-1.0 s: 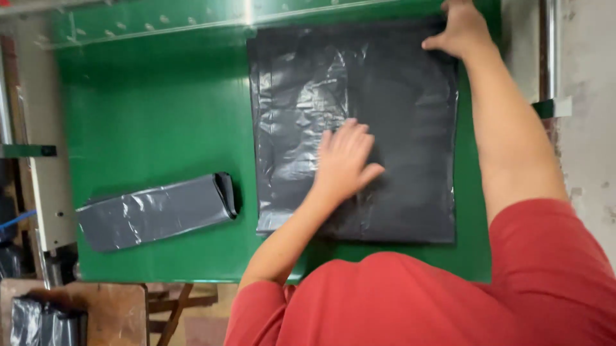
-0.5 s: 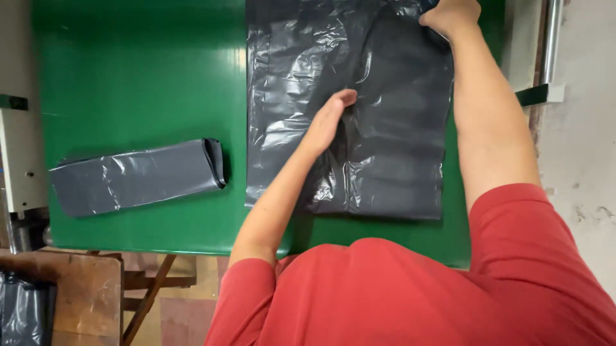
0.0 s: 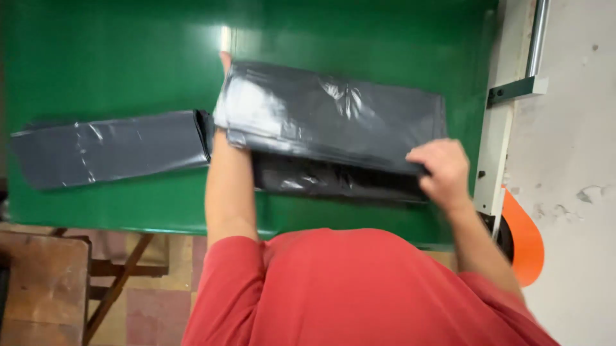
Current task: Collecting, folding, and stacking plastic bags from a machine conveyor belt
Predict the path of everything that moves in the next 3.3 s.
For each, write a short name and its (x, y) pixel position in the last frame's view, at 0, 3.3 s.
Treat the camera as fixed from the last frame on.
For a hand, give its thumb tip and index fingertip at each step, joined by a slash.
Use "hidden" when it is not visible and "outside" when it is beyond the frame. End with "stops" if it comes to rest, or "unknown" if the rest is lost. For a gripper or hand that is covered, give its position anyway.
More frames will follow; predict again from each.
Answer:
left hand: (233, 51)/(282, 64) outside
right hand: (423, 160)/(410, 157) (66, 274)/(65, 264)

